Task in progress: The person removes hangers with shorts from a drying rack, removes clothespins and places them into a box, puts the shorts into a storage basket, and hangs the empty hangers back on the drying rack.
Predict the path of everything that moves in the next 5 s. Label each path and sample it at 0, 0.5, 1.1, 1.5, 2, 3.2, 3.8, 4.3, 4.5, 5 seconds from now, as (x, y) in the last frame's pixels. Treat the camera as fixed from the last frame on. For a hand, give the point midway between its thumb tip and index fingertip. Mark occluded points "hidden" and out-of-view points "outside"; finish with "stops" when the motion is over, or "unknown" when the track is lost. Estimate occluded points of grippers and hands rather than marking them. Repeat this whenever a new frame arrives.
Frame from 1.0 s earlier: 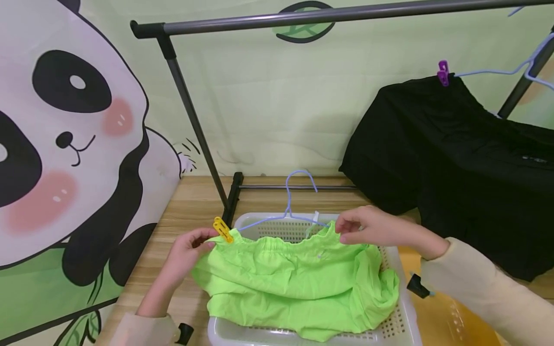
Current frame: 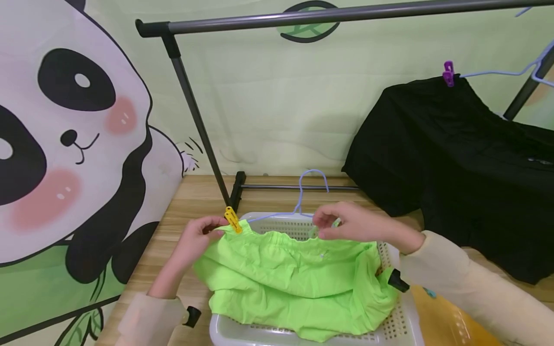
light blue wire hanger: (297, 214) (303, 214) (306, 214) (308, 217) (307, 214) (305, 213) (308, 213) stops
right hand: (309, 226) (292, 223) (271, 216) (258, 206) (243, 207) (233, 207) (235, 209) (236, 208) (237, 206) (238, 203)

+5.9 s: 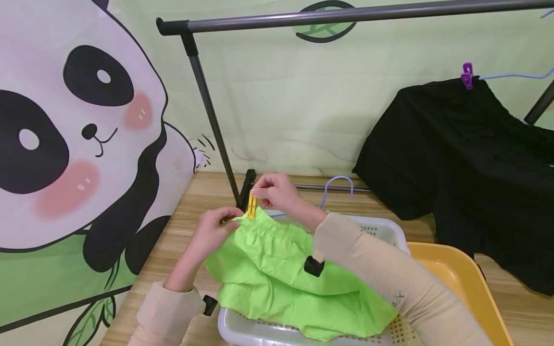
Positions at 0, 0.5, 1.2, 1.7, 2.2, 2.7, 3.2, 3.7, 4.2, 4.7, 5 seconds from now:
light blue wire hanger: (320, 210) (320, 210) (315, 217) stops
yellow clothespin: (252, 207) (251, 201) (263, 184) (277, 201) (291, 219) (310, 238) (337, 240) (371, 238) (398, 238) (420, 248) (427, 255)
right hand: (252, 192) (253, 188) (268, 171) (276, 189) (287, 205) (304, 221) (329, 223) (360, 220) (385, 221) (404, 230) (409, 237)

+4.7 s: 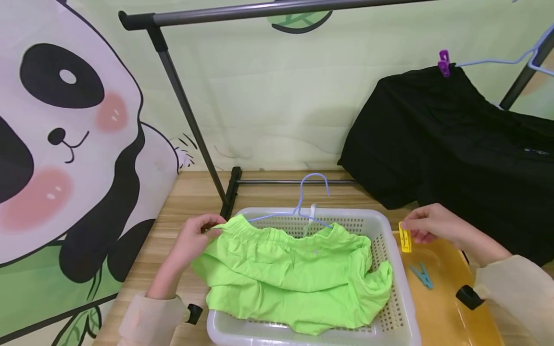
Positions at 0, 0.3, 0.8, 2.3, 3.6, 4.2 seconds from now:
yellow clothespin: (405, 237) (411, 243) (408, 259) hidden hidden hidden
right hand: (389, 221) (394, 227) (389, 243) (379, 254) (383, 221) (357, 213)

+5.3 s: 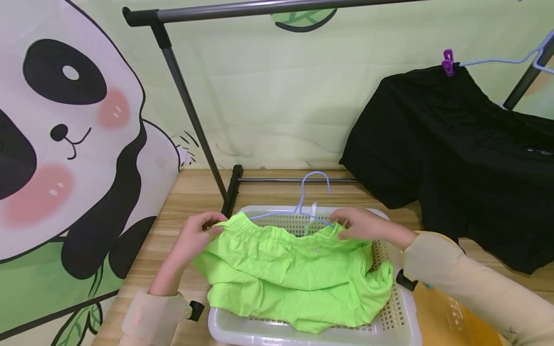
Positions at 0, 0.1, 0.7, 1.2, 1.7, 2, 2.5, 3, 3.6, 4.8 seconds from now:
neon green shorts: (293, 274) (293, 274) (293, 273) (295, 266) (298, 259) (303, 257) (319, 247) (330, 242) (340, 235) (323, 243)
light blue wire hanger: (299, 212) (299, 212) (299, 215) (298, 199) (307, 188) (314, 184) (334, 172) (349, 165) (360, 157) (309, 170)
left hand: (226, 221) (226, 221) (225, 222) (222, 213) (219, 207) (222, 201) (245, 183) (266, 174) (290, 160) (274, 170)
right hand: (326, 224) (326, 224) (326, 226) (330, 209) (345, 202) (355, 202) (375, 194) (390, 190) (404, 184) (379, 198)

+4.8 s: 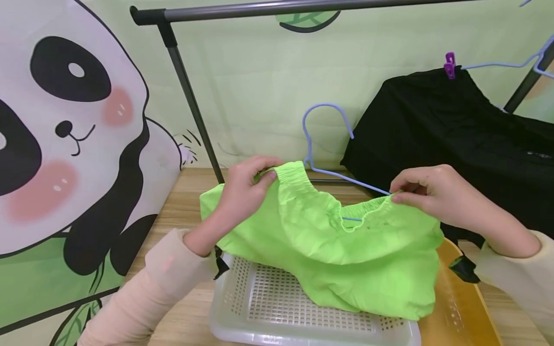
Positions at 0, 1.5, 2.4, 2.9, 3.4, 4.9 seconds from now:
neon green shorts: (325, 242) (310, 245) (305, 258) (292, 262) (293, 263) (296, 268)
light blue wire hanger: (312, 170) (265, 168) (275, 179) (275, 182) (280, 184) (300, 190)
left hand: (277, 170) (237, 173) (247, 183) (248, 187) (252, 189) (251, 191)
right hand: (381, 198) (384, 208) (360, 240) (387, 200) (366, 188) (376, 189)

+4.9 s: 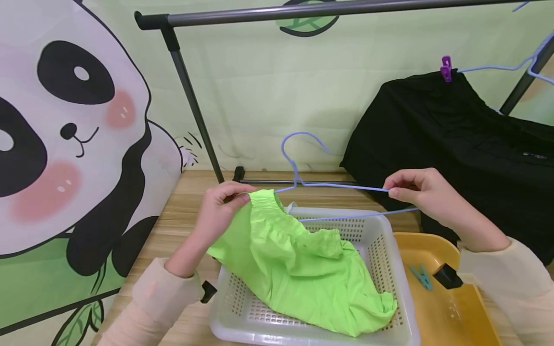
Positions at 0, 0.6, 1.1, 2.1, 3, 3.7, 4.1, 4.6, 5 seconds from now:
light blue wire hanger: (300, 190) (338, 178) (362, 172) (379, 146) (330, 106) (296, 66) (282, 56) (276, 66) (270, 79)
left hand: (252, 192) (244, 191) (237, 190) (230, 193) (237, 201) stops
right hand: (375, 190) (412, 179) (434, 176) (441, 160) (385, 120) (352, 88) (338, 82) (330, 92) (324, 100)

